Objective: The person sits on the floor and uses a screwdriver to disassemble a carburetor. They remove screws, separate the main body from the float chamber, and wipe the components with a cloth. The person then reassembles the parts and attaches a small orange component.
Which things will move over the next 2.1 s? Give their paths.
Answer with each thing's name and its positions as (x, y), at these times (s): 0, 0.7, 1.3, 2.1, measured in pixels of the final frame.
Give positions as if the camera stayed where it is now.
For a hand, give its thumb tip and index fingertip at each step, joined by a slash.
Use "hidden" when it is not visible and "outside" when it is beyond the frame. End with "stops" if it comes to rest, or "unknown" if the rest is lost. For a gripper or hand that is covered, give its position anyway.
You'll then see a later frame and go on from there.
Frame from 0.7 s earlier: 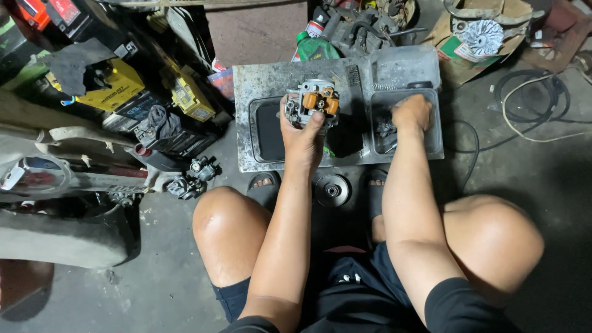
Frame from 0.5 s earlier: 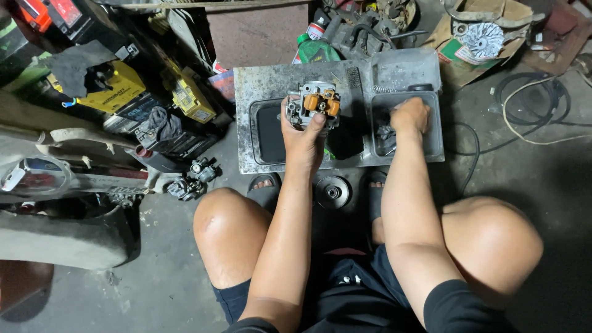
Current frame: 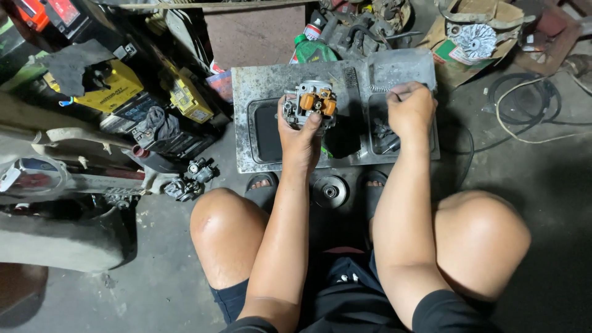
metal carburetor with orange float: (311, 105) (320, 118) (324, 126) (327, 128)
small thin metal pin: (395, 94) (342, 105) (344, 120) hidden
left hand: (321, 112)/(296, 96) (330, 134)/(305, 105) (331, 142)/(312, 107) (336, 145)/(320, 106)
right hand: (391, 96)/(393, 95) (348, 103)/(346, 99) (350, 116)/(345, 115) (351, 125)/(350, 125)

